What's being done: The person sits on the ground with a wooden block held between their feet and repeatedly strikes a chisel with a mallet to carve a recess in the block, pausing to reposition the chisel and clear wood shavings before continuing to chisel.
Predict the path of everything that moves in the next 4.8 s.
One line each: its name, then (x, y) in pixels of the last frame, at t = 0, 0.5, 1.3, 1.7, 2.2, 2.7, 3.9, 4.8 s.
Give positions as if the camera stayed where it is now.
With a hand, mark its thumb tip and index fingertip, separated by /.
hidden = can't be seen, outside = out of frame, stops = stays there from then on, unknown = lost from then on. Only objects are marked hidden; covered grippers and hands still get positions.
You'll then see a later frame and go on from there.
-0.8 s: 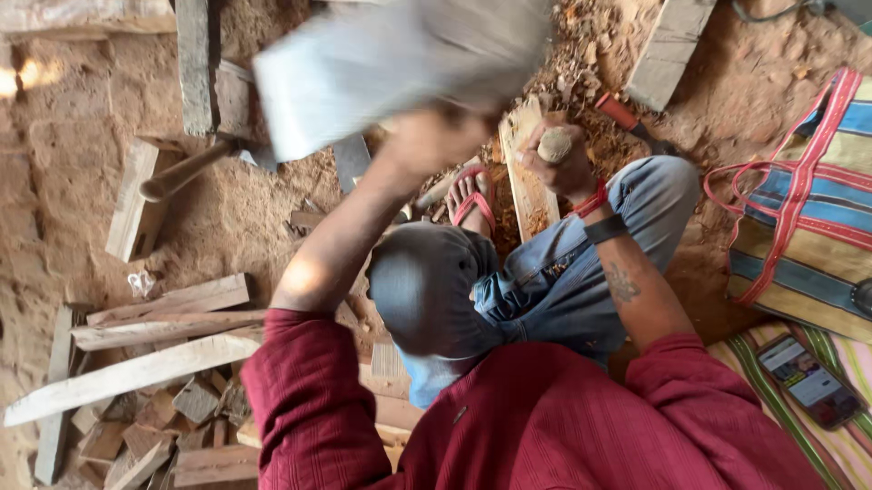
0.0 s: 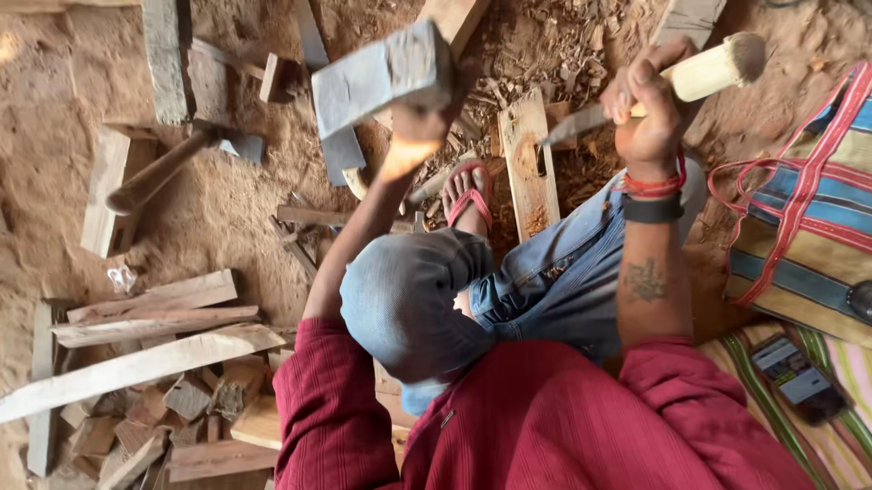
heavy metal-headed mallet: (384, 82) (387, 114) (383, 117) (356, 117) (364, 118) (365, 119) (624, 105) (511, 106)
chisel with pale wooden handle: (661, 90) (655, 127) (648, 125) (633, 123) (619, 129) (613, 123) (558, 160) (557, 153)
left hand: (458, 98)/(463, 83) (476, 100)/(460, 107) (457, 103)/(453, 102) (438, 107)/(428, 95) (439, 116)/(420, 86) (445, 111)/(438, 107) (596, 106)/(584, 104) (526, 129)/(530, 125)
right hand: (639, 74)/(645, 82) (669, 97)/(672, 112) (651, 102)/(655, 111) (623, 103)/(625, 117) (612, 102)/(613, 113) (609, 94)/(614, 99) (566, 133)/(568, 133) (528, 152)/(538, 142)

